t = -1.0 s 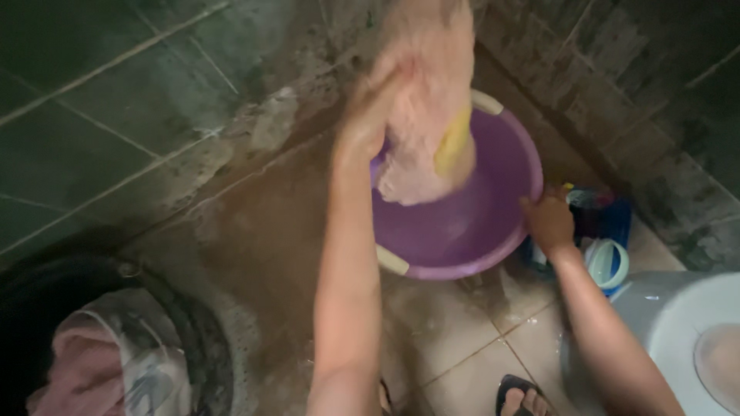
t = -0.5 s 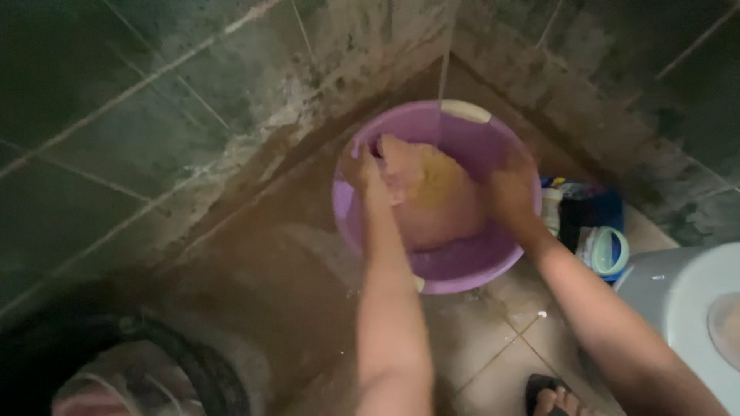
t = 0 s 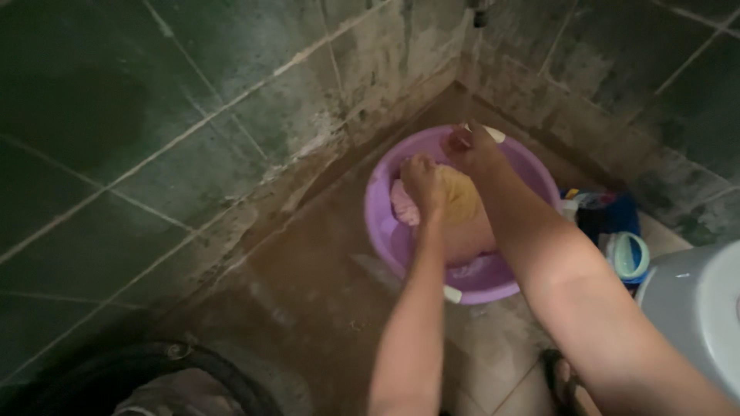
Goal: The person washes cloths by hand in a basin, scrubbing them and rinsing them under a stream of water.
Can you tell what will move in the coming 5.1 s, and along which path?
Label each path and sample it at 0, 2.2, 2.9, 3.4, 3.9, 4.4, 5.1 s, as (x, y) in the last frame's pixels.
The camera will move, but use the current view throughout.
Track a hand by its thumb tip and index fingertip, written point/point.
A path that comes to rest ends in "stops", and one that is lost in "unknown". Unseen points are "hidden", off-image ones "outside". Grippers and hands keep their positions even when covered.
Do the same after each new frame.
pink and yellow flower-shaped cloth: (453, 206) (460, 208) (470, 181) (467, 174) (458, 179) (478, 174) (469, 169)
left hand: (425, 162)/(425, 161) (419, 165)/(412, 167) (430, 129)/(435, 130) (433, 117)/(430, 119) (442, 114)/(441, 116) (430, 127)/(421, 128) (419, 116)/(416, 124)

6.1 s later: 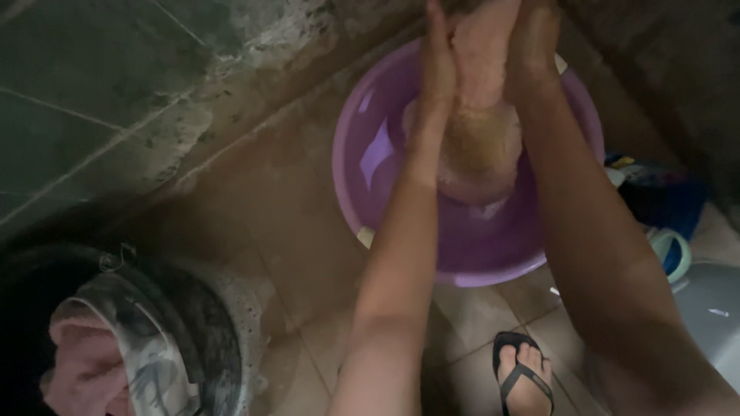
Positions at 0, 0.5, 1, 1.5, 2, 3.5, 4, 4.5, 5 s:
pink and yellow flower-shaped cloth: (478, 116) (483, 120) (456, 98) (477, 114) (506, 111) (471, 118) (487, 95) (494, 102) (475, 100)
left hand: (443, 5)/(468, 11) (436, 50)/(439, 85) outside/(468, 9) outside/(456, 25) (460, 49)/(464, 51) (452, 28)/(432, 26) (521, 45)/(463, 28) (528, 65)/(482, 8) (426, 47)/(432, 67)
right hand: outside outside (471, 98)/outside (458, 27)/(491, 13) (535, 2)/(550, 5) (514, 18)/(509, 31) outside/(512, 7) outside (477, 49)/(517, 17)

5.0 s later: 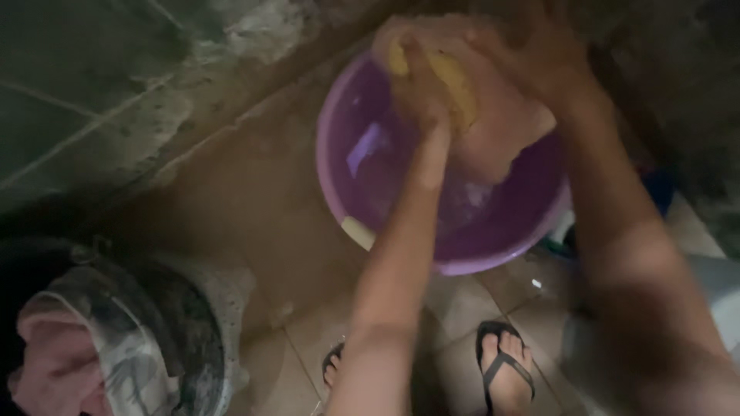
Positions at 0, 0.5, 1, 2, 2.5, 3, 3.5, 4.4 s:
pink and yellow flower-shaped cloth: (468, 92) (466, 75) (483, 60) (470, 65) (454, 52) (443, 47) (456, 55) (485, 119)
left hand: (420, 38)/(425, 59) (414, 22)/(449, 35) (485, 28)/(485, 16) (436, 30)/(436, 32) (422, 25)/(421, 31) (400, 48)/(415, 49) (416, 62)/(435, 63) (418, 22)/(434, 27)
right hand: (470, 40)/(509, 10) (475, 22)/(524, 6) outside outside outside (455, 74)/(519, 27) (517, 9)/(517, 16) (570, 118)/(570, 70)

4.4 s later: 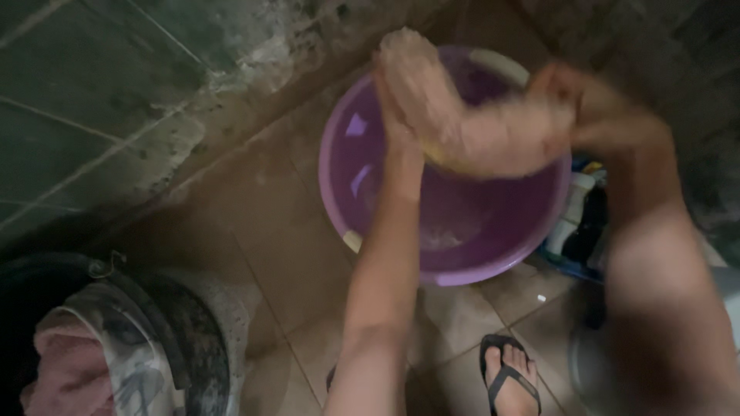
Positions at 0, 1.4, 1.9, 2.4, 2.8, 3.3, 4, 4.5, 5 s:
pink and yellow flower-shaped cloth: (468, 133) (475, 114) (437, 100) (414, 87) (427, 87) (422, 171) (429, 174) (429, 169) (445, 184)
left hand: (403, 48)/(419, 52) (429, 86)/(421, 85) (392, 57)/(405, 58) (413, 75)/(401, 67) (414, 58)/(417, 102) (404, 157)/(381, 148) (414, 174)/(400, 166) (408, 161)/(399, 151) (449, 90)/(449, 75)
right hand: (544, 129)/(540, 87) (558, 13)/(493, 3) (512, 29)/(496, 20) (382, 106)/(453, 1) (447, 57)/(463, 57) (450, 171)/(474, 142) (436, 210)/(443, 155) (450, 179)/(461, 160) (517, 194)/(516, 173)

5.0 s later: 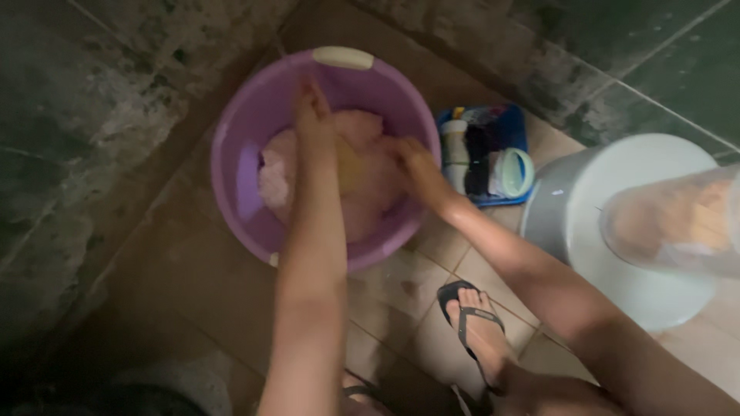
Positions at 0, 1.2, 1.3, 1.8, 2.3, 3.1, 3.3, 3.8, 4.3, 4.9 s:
orange cloth with white trim: (671, 222) (671, 222) (671, 222) (670, 230) (735, 71) (292, 118) (312, 107) (327, 127) (299, 96) (294, 129)
pale green scrub brush: (513, 173) (513, 173) (513, 173) (513, 173) (513, 173) (513, 173) (513, 173) (509, 172) (442, 132) (337, 185)
left hand: (309, 99)/(304, 86) (286, 79)/(286, 64) (321, 72)/(325, 57) (713, 207)/(675, 153) (542, 49)/(576, 69) (277, 96)/(288, 104) (308, 90)/(309, 94) (333, 132)/(333, 138) (272, 96)/(281, 82) (264, 102)/(289, 98)
right hand: (396, 162)/(386, 145) (568, 137)/(574, 113) (700, 174)/(713, 145) (653, 211)/(655, 192) (563, 86)/(567, 46) (310, 91)/(313, 88) (409, 109)/(409, 103) (506, 168)/(529, 136) (425, 112)/(438, 92) (488, 152)/(495, 146)

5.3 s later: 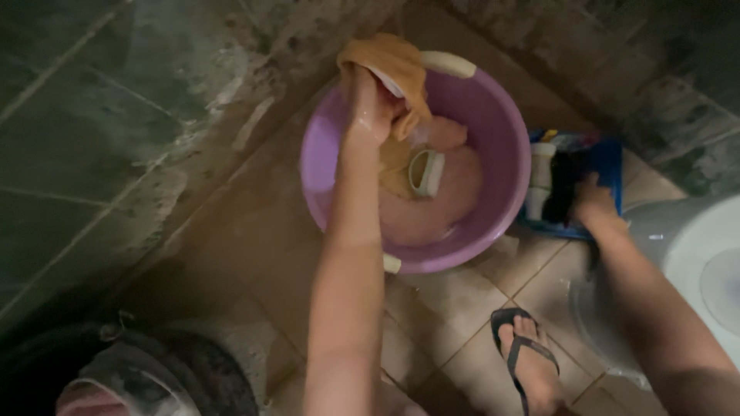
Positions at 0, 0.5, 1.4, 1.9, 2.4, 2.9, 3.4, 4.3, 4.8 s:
orange cloth with white trim: (390, 73) (411, 57) (388, 34) (376, 39) (382, 70) (379, 94) (383, 95) (383, 100) (371, 100)
white soap bar: (582, 208) (578, 106) (410, 7) (403, 10) (414, 57) (419, 48) hidden hidden hidden
left hand: (359, 57)/(387, 55) (385, 54)/(412, 55) (383, 44)/(398, 36) (363, 38)/(376, 26) (368, 62)/(375, 50) (374, 89)/(383, 81) (386, 88)/(393, 78) (397, 114)/(397, 108) (400, 117)/(401, 112)
right hand: (569, 210)/(590, 179) (594, 90)/(587, 68) (414, 28)/(426, 12) (415, 19)/(424, 9) (419, 58)/(424, 46) (404, 54)/(398, 45) (397, 70)/(394, 49) (397, 92)/(402, 76) (406, 91)/(406, 76)

